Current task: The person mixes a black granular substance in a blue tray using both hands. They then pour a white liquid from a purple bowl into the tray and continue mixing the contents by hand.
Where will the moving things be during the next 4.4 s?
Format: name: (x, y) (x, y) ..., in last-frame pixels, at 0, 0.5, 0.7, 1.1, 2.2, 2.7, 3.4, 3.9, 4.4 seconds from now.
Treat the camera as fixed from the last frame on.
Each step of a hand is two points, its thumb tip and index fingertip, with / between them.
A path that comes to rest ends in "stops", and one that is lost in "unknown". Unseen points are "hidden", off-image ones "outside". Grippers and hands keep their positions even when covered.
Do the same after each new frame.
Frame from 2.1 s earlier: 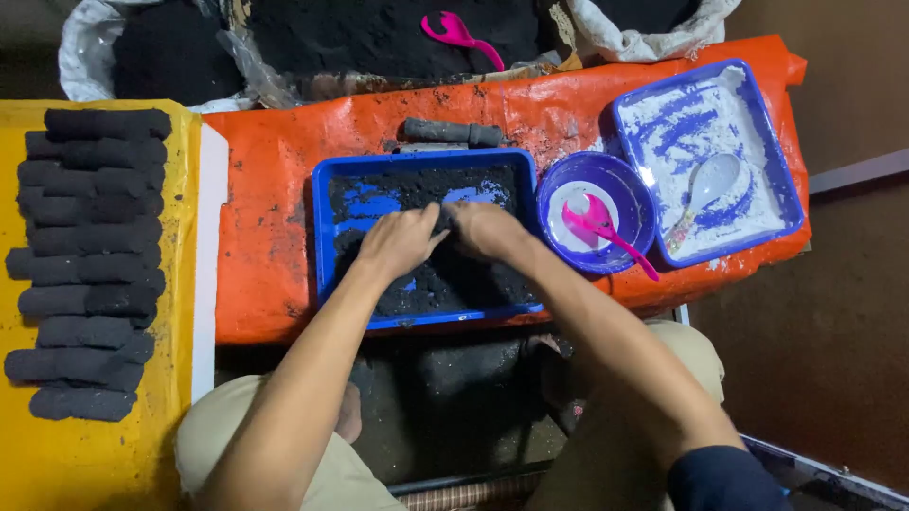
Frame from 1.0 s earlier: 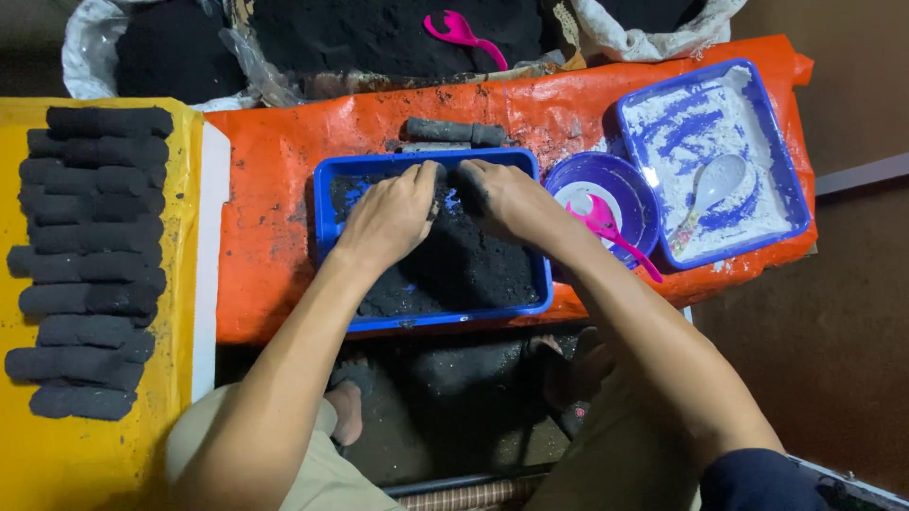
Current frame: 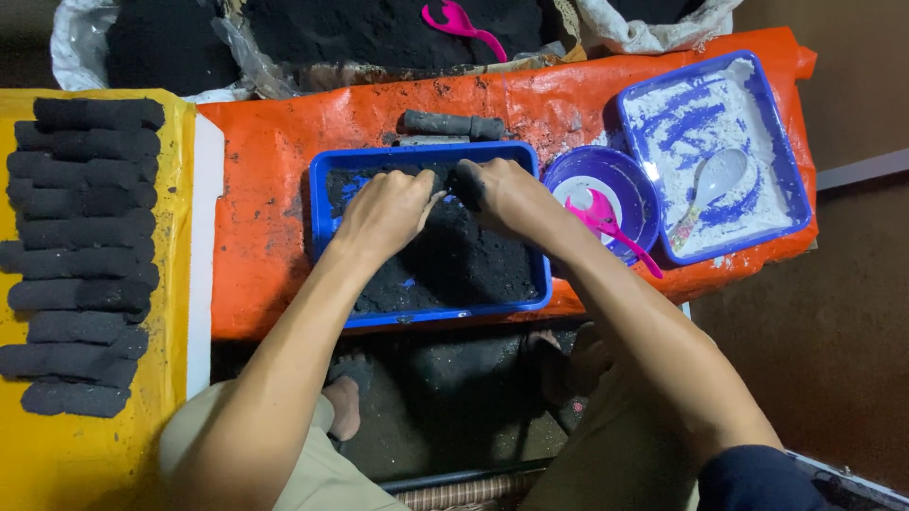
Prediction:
left hand: (421, 200)/(425, 194) (428, 192)/(430, 175) (409, 199)/(423, 169) (418, 194)/(418, 198) (420, 187)/(416, 188) (400, 206)/(418, 167) (406, 206)/(416, 179) (435, 202)/(402, 213) (449, 287)/(424, 201)
right hand: (481, 206)/(467, 186) (462, 183)/(469, 178) (462, 203)/(455, 181) (478, 192)/(471, 186) (453, 185)/(467, 180) (484, 208)/(460, 170) (471, 203)/(471, 210) (473, 246)/(480, 173) (446, 284)/(434, 189)

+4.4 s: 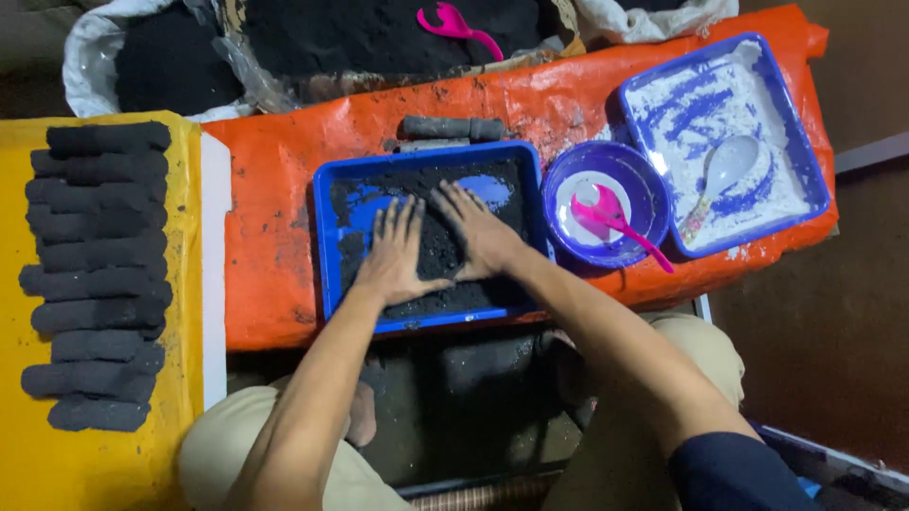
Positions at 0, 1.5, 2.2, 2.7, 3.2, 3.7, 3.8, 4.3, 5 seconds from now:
left hand: (452, 289)/(423, 205) (468, 195)/(414, 206) (414, 215)/(411, 192) (426, 202)/(423, 180) (401, 207)/(414, 181) (397, 208)/(404, 195) (412, 197)/(406, 200) (401, 201)/(416, 174) (427, 182)/(403, 208)
right hand: (449, 287)/(432, 192) (467, 202)/(461, 170) (471, 201)/(450, 174) (455, 207)/(458, 186) (468, 201)/(468, 190) (462, 220)/(447, 162) (472, 203)/(451, 166) (458, 187)/(471, 188) (456, 199)/(457, 176)

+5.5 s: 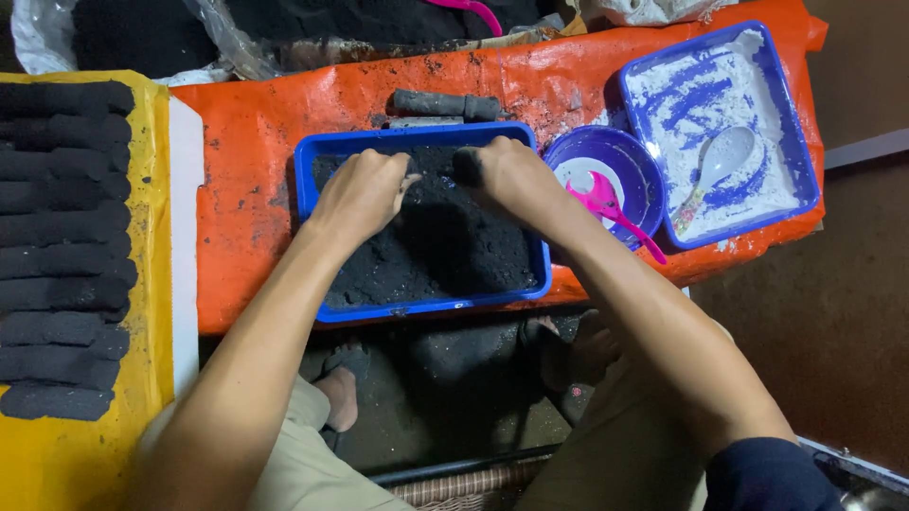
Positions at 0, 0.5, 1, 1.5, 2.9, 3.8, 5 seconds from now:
left hand: (395, 181)/(400, 176) (405, 185)/(400, 182) (395, 200)/(389, 202) (425, 221)/(424, 170) (425, 241)/(416, 213) (416, 171)/(398, 180) (397, 188)/(414, 134)
right hand: (470, 185)/(475, 179) (474, 183)/(459, 165) (472, 206)/(478, 194) (466, 211)/(468, 201) (438, 255)/(418, 202) (467, 188)/(475, 189) (470, 182)/(459, 137)

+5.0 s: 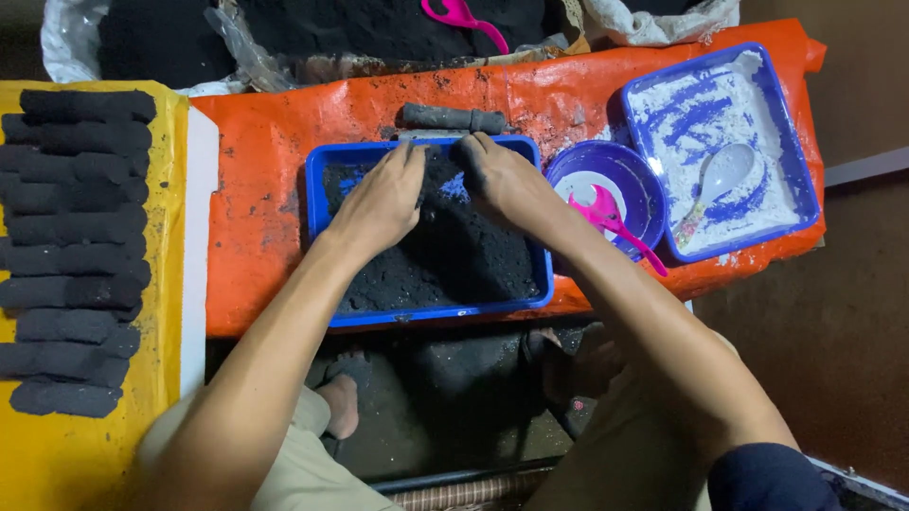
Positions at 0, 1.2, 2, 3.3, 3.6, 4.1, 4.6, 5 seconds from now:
left hand: (402, 196)/(420, 145) (412, 182)/(405, 170) (405, 191)/(402, 181) (417, 234)/(376, 183) (446, 275)/(418, 189) (445, 240)/(429, 207) (425, 219)/(427, 186) (394, 198)/(395, 185)
right hand: (473, 192)/(463, 149) (469, 190)/(472, 182) (491, 188)/(474, 163) (494, 260)/(474, 192) (446, 279)/(452, 184) (440, 241)/(437, 203) (476, 220)/(468, 169) (488, 188)/(472, 158)

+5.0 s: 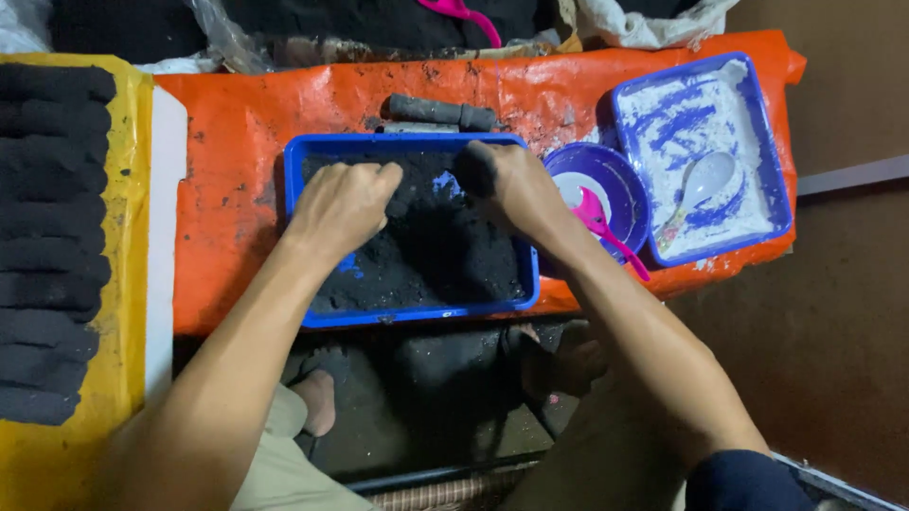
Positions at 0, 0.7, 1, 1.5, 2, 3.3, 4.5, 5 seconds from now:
black granular mixture: (416, 234) (420, 238) (420, 237) (421, 238) (422, 239) (427, 246) (420, 230) (448, 240)
left hand: (385, 203)/(387, 190) (382, 173)/(393, 152) (399, 170)/(387, 192) (381, 182)/(401, 149) (409, 176)/(399, 176) (437, 268)/(386, 172) (394, 223)/(409, 197) (401, 212)/(413, 169)
right hand: (482, 195)/(467, 164) (487, 177)/(480, 158) (470, 174)/(479, 179) (478, 181)/(465, 151) (466, 169)/(477, 165) (469, 278)/(480, 170) (441, 221)/(429, 204) (474, 201)/(466, 168)

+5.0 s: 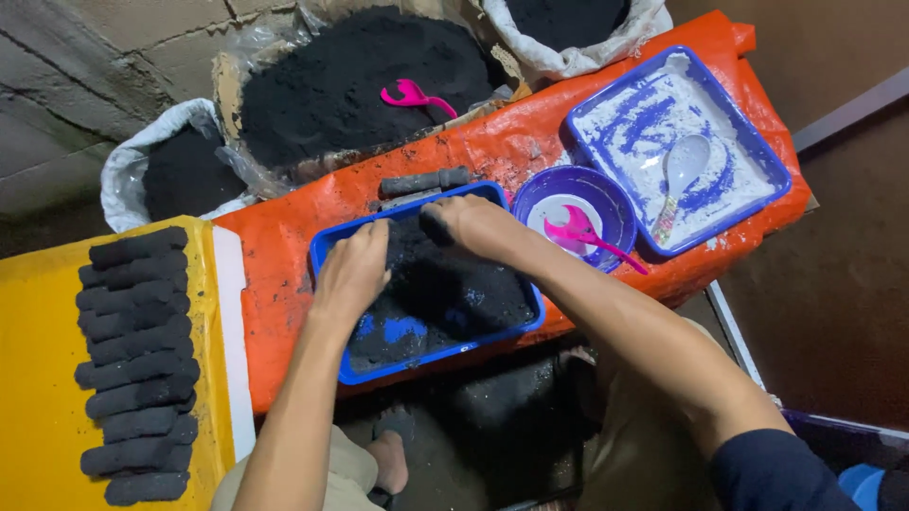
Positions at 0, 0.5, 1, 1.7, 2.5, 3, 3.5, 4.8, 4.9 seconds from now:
left hand: (382, 266)/(382, 230) (376, 237)/(364, 237) (374, 242)/(364, 246) (379, 237)/(365, 237) (370, 236)/(370, 234) (372, 230)/(369, 214) (387, 239)/(372, 245) (400, 269)/(389, 244) (399, 261)/(384, 231)
right hand: (441, 241)/(429, 217) (424, 234)/(427, 223) (441, 233)/(433, 215) (433, 218)/(419, 201) (425, 214)/(414, 197) (422, 239)/(426, 216) (432, 229)/(428, 225) (438, 263)/(424, 223) (441, 246)/(421, 207)

